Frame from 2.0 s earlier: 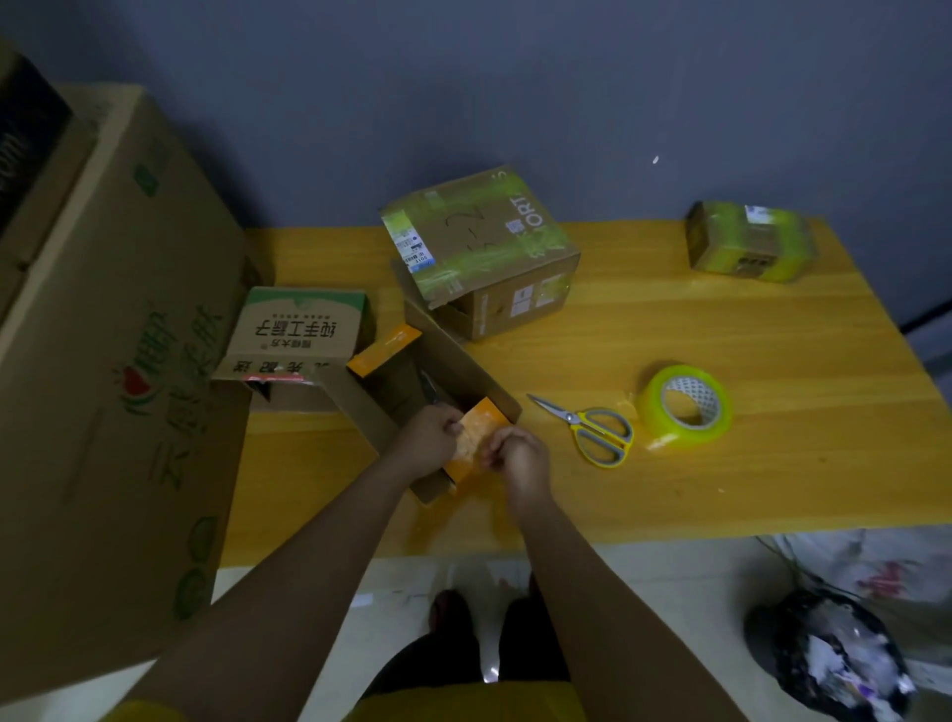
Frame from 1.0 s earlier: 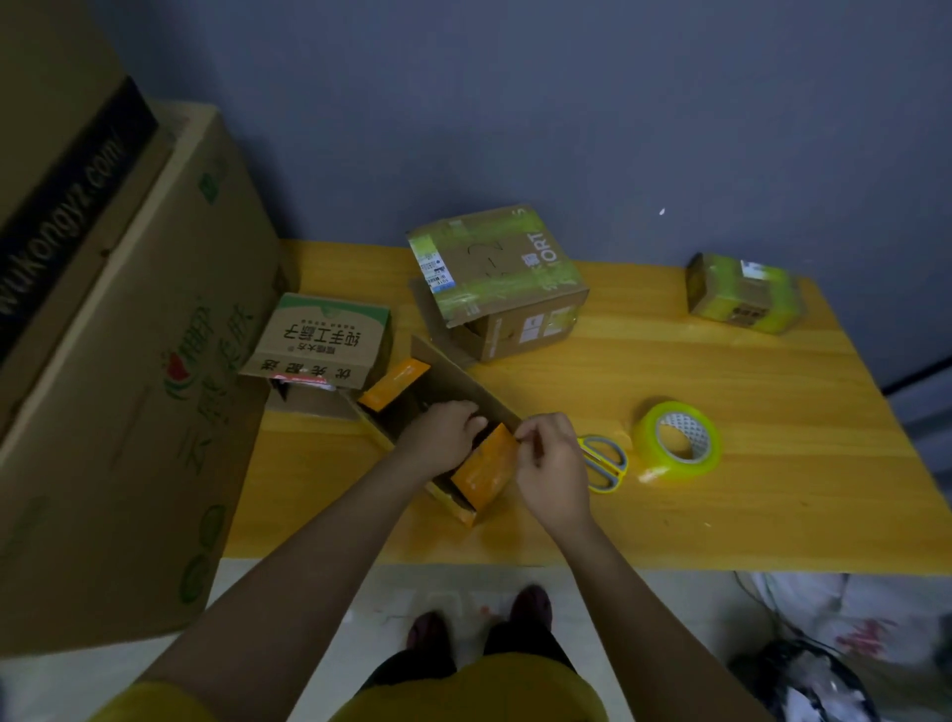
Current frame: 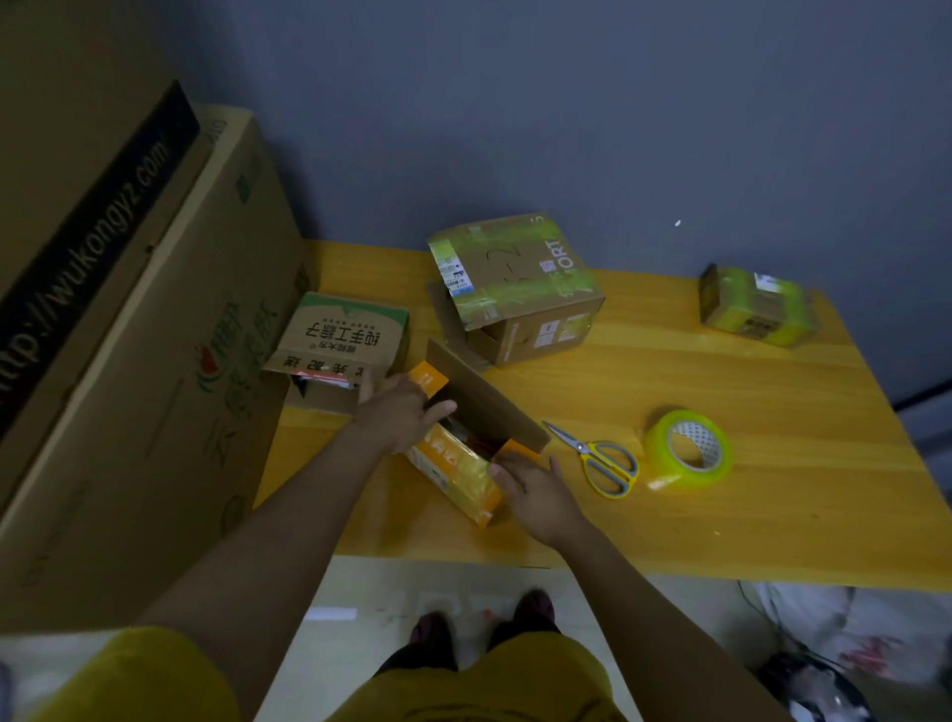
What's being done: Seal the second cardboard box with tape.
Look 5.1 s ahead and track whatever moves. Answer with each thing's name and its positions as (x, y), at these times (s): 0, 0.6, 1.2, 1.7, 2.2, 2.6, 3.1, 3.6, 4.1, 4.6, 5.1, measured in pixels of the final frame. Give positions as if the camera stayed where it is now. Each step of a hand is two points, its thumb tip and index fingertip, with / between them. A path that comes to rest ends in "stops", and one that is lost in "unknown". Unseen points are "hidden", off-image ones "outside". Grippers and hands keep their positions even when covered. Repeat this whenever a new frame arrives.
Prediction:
roll of yellow packing tape: (689, 450) (689, 450) (689, 450) (689, 450) (689, 450) (689, 450) (689, 450) (687, 447) (743, 421) (659, 365) (525, 395)
left hand: (452, 400)/(426, 408) (456, 439)/(426, 385) (475, 433)/(468, 384) (471, 427)/(471, 398) (478, 415)/(474, 384) (475, 413)/(468, 413) (529, 402)/(549, 372) (653, 436)/(643, 407) (715, 397)/(709, 403) (591, 319)/(589, 328) (392, 362)/(388, 384)
right hand: (494, 460)/(487, 460) (511, 422)/(518, 389) (507, 443)/(503, 444) (496, 444)/(497, 408) (479, 430)/(496, 410) (495, 428)/(501, 415) (614, 453)/(629, 411) (700, 468)/(677, 452) (779, 424)/(745, 406) (660, 362)/(674, 363) (504, 342)/(534, 376)

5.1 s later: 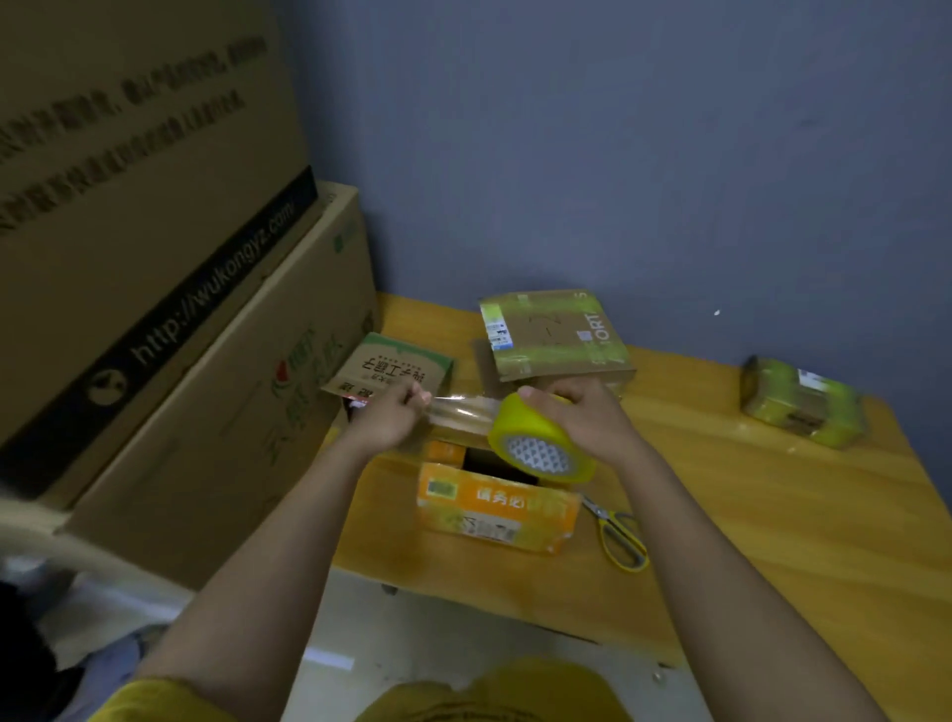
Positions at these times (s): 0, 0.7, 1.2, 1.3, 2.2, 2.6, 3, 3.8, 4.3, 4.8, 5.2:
roll of yellow packing tape: (540, 439) (545, 458) (560, 461) (557, 462) (530, 470) (526, 471) (528, 476) (520, 474) (530, 467) (626, 521) (616, 527)
left hand: (427, 393)/(421, 410) (422, 411)/(401, 424) (439, 472)/(418, 430) (439, 471)/(418, 430) (414, 443)/(396, 449) (400, 450)/(385, 462) (405, 458)/(397, 469) (427, 442)/(421, 420) (463, 451)/(459, 427) (482, 456)/(468, 429) (515, 472)/(493, 432)
right hand: (523, 383)/(548, 420) (491, 399)/(529, 422) (512, 406)/(563, 430) (509, 408)/(557, 427) (484, 428)/(525, 440) (476, 429)/(515, 438) (476, 431)/(516, 443) (477, 426)/(510, 447) (518, 431)/(560, 448) (587, 480)/(622, 487) (582, 486)/(623, 506)

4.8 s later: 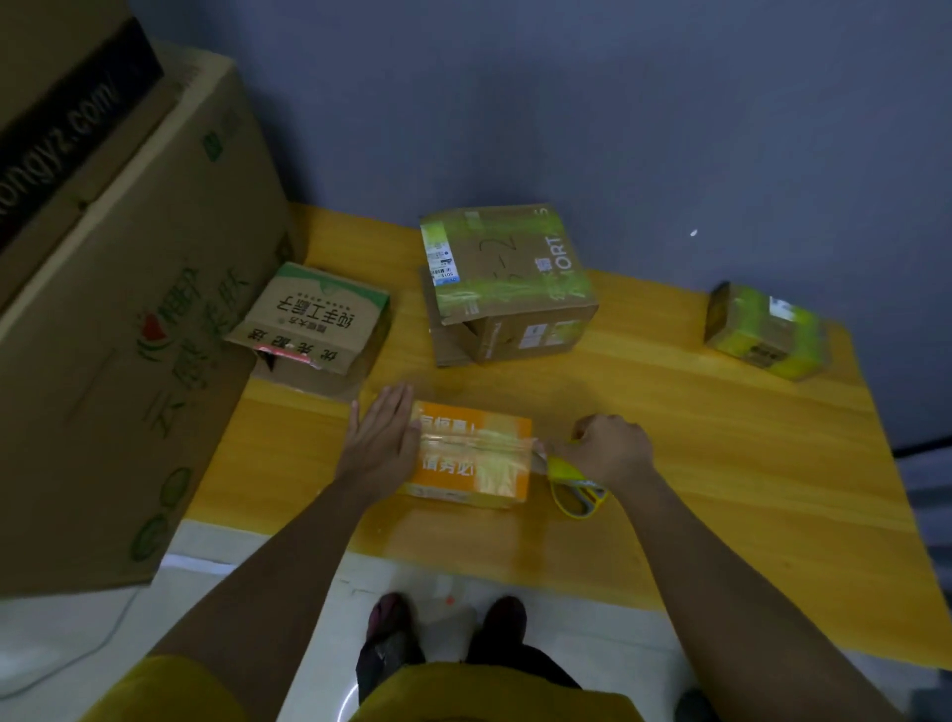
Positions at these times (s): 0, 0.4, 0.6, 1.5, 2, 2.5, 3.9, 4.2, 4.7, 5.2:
orange cardboard box: (451, 453) (456, 453) (441, 445) (400, 436) (410, 433) (414, 435) (405, 433) (403, 426) (400, 433) (432, 457)
roll of yellow packing tape: (577, 473) (566, 476) (571, 482) (539, 510) (539, 510) (539, 510) (532, 514) (531, 510) (541, 514) (608, 427)
yellow-handled scissors: (573, 493) (573, 493) (573, 493) (553, 460) (557, 462) (556, 418) (565, 433) stops
left hand: (418, 418)/(406, 382) (457, 435)/(434, 384) (510, 430)/(474, 390) (491, 438)/(448, 406) (543, 490)/(446, 423) (547, 495)/(453, 419) (497, 434)/(453, 440) (482, 456)/(451, 447) (479, 463)/(449, 406) (606, 379)/(599, 395)
right hand: (536, 439)/(575, 441) (531, 442)/(575, 458) (525, 448)/(568, 467) (568, 446)/(560, 472) (576, 477)/(569, 457) (563, 453)/(574, 417) (541, 482)/(532, 492) (536, 475)/(529, 488) (548, 486)/(552, 511) (653, 407)/(644, 428)

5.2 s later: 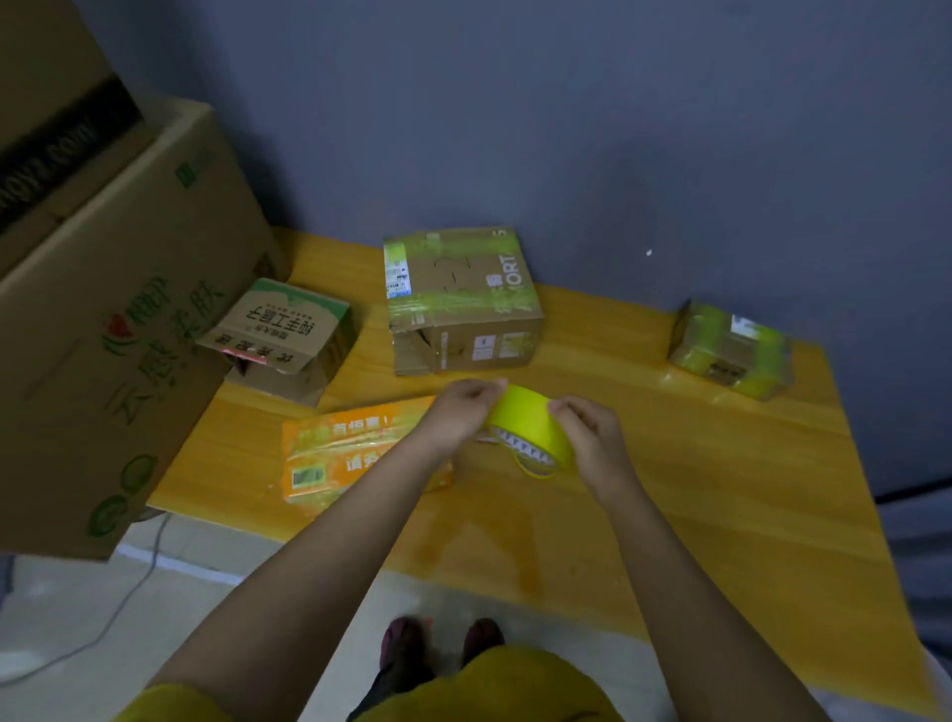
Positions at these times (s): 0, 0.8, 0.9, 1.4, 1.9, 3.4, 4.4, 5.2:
roll of yellow packing tape: (530, 429) (443, 359) (433, 358) (414, 347) (419, 310) (433, 272) (439, 345) (439, 549)
left hand: (507, 376)/(509, 393) (390, 332)/(390, 334) (376, 324)/(382, 329) (351, 280)/(353, 291) (366, 259)/(374, 263) (356, 162)/(351, 175) (371, 280)/(350, 272) (397, 376)/(396, 377)
right hand: (547, 403)/(545, 425) (437, 339)/(433, 346) (418, 336)/(417, 343) (387, 320)/(379, 337) (383, 286)/(381, 304) (390, 229)/(385, 241) (397, 311)/(399, 321) (423, 468)/(436, 523)

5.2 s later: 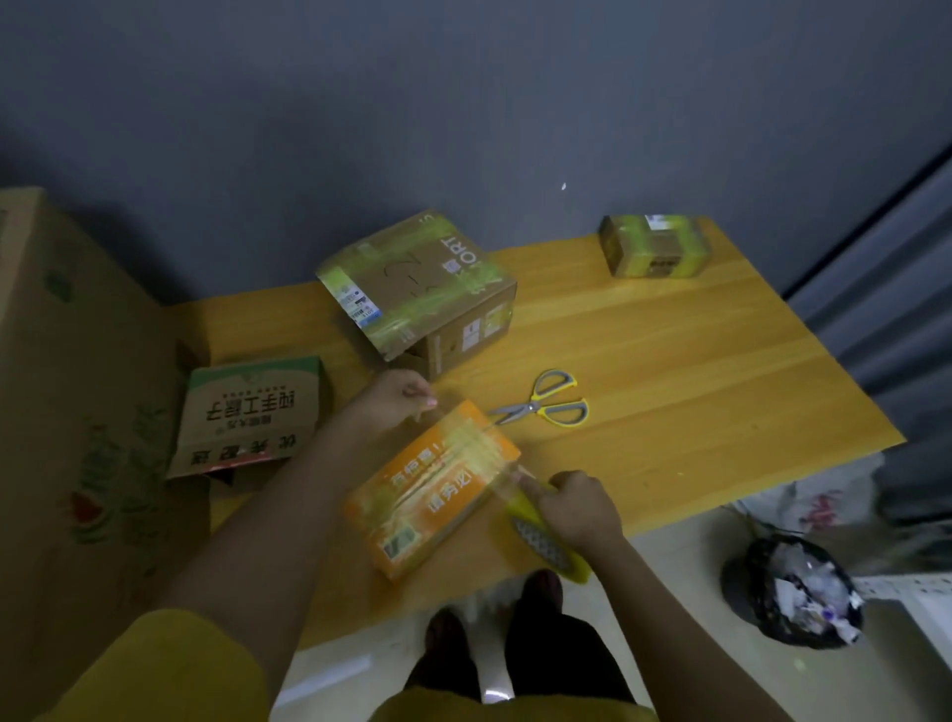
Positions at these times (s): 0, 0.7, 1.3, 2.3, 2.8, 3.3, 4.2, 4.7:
orange cardboard box: (434, 487) (459, 517) (460, 519) (467, 517) (489, 507) (483, 518) (470, 496) (478, 495)
roll of yellow packing tape: (547, 536) (555, 466) (556, 474) (544, 478) (560, 435) (484, 429) (569, 456) (543, 423)
left hand: (434, 400)/(433, 402) (401, 429)/(398, 437) (405, 432)/(400, 443) (515, 479)/(441, 421) (522, 462)/(451, 411) (493, 465)/(451, 423) (506, 454)/(453, 434) (502, 471)/(430, 442)
right hand: (515, 472)/(550, 513) (500, 432)/(519, 442) (499, 443)/(518, 446) (503, 447)/(518, 448) (538, 405)/(536, 396) (443, 404)/(458, 421) (521, 435)/(557, 445) (523, 412)/(518, 395)

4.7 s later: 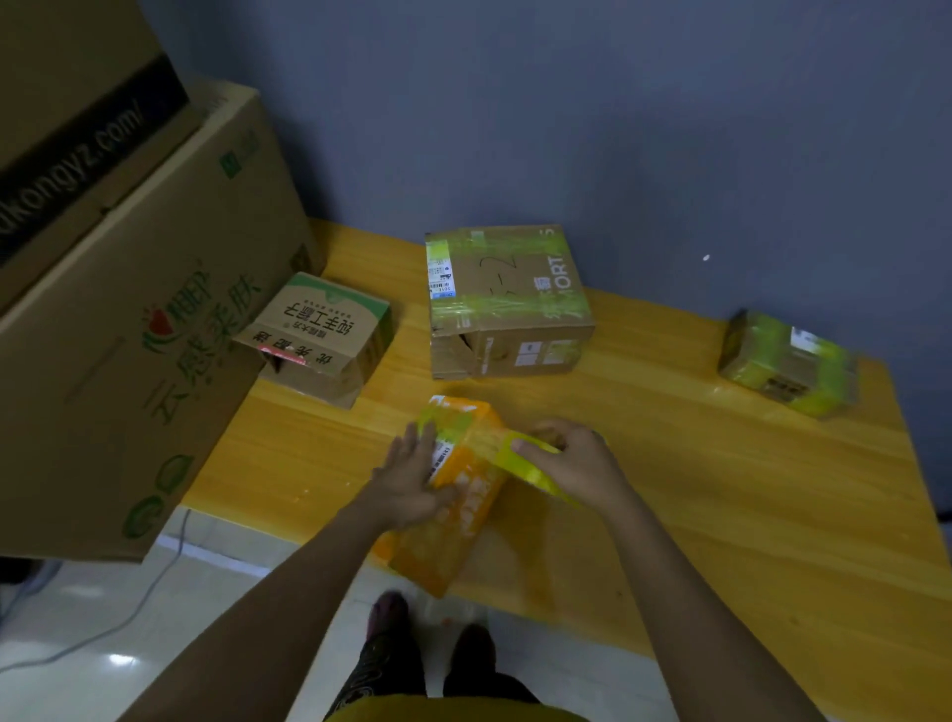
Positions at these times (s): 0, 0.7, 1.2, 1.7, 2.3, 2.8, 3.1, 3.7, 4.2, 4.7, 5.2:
orange cardboard box: (443, 493) (383, 453) (397, 454) (375, 418) (383, 414) (389, 453) (375, 413) (384, 408) (385, 431) (381, 408) (375, 400)
roll of yellow packing tape: (531, 462) (464, 447) (478, 515) (442, 431) (460, 538) (470, 499) (437, 438) (472, 525) (453, 478) (445, 463) (481, 510)
left hand: (469, 482)/(429, 421) (423, 472)/(375, 391) (414, 459)/(393, 383) (384, 403)/(377, 376) (410, 449)/(387, 368) (403, 424)/(399, 400) (399, 416)/(392, 377) (412, 435)/(397, 368) (392, 405)/(382, 384) (408, 441)/(381, 411) (401, 438)/(388, 366)
right hand: (514, 439)/(525, 424) (449, 397)/(490, 438) (460, 455)/(494, 493) (423, 401)/(435, 415) (445, 470)/(467, 513) (440, 439)/(472, 484) (428, 413)/(428, 416) (452, 458)/(487, 492) (437, 419)/(455, 461) (441, 411)/(454, 451) (456, 448)/(487, 482)

